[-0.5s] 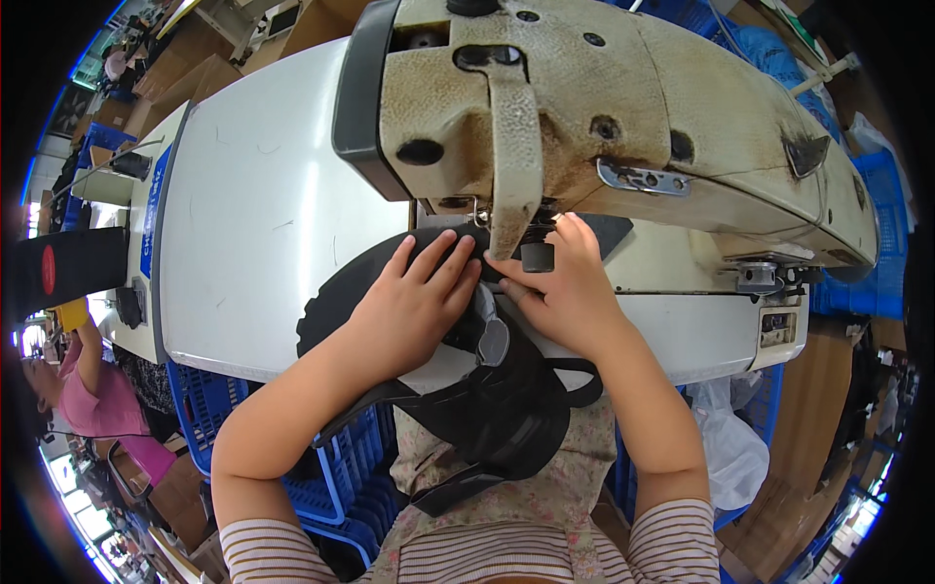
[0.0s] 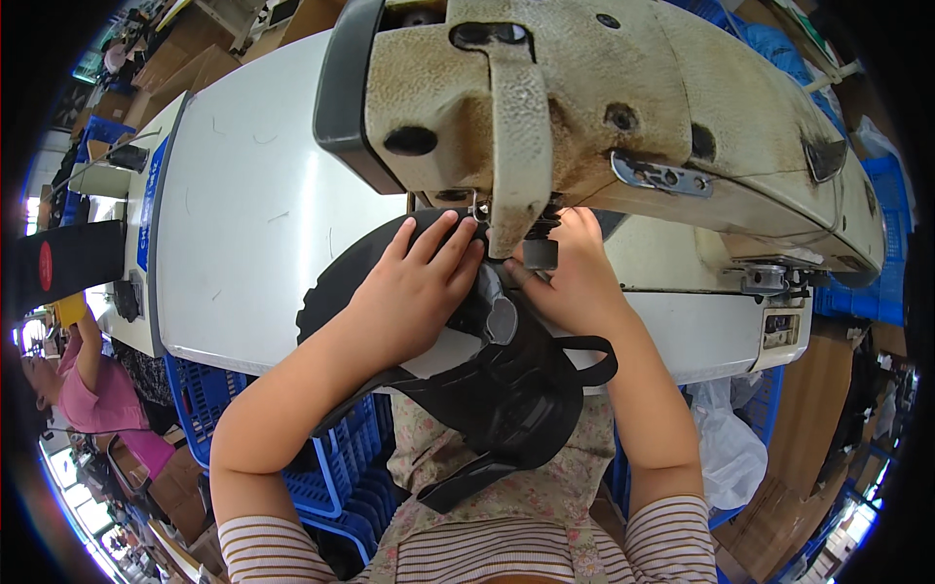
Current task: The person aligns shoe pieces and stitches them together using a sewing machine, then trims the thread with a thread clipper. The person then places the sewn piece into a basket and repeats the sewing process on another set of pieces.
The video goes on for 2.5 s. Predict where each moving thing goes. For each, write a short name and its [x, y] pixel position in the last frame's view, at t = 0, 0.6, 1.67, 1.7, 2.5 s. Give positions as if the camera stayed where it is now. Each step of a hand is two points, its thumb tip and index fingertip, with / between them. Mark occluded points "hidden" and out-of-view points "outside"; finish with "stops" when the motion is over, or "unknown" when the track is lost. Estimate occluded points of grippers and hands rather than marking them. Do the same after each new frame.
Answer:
right hand: [513, 269]/[520, 253] [513, 261]/[497, 235] [514, 261]/[495, 234] [514, 261]/[495, 235] [517, 267]/[506, 242]

